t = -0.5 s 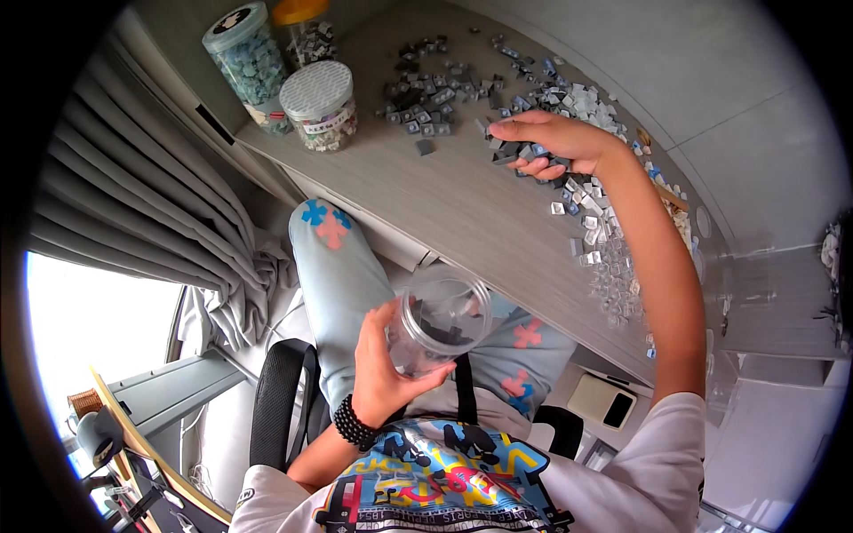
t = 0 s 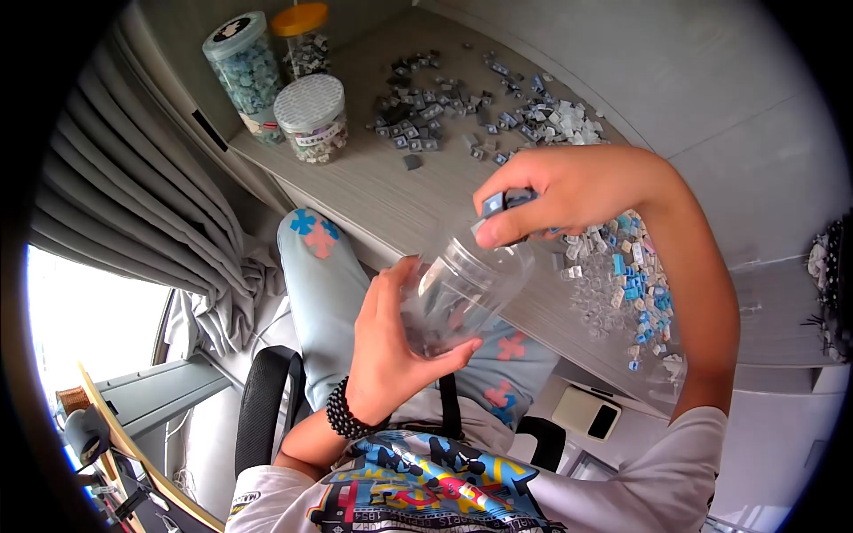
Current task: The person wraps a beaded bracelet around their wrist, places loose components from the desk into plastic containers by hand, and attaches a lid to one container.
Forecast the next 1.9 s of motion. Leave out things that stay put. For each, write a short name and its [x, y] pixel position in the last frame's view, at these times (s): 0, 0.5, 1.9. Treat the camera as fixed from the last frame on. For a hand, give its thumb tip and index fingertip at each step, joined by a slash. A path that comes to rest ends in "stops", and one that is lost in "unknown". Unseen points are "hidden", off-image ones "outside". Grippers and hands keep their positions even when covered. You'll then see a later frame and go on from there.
clear plastic jar: [462, 290] [471, 293] [474, 365]
handful of dark gray keycaps: [508, 203] [481, 241] hidden
left hand: [471, 344]/[415, 261] [478, 336]/[424, 255] [477, 396]/[452, 330]
right hand: [480, 249]/[497, 241] [464, 296]/[490, 272] [479, 348]/[475, 357]

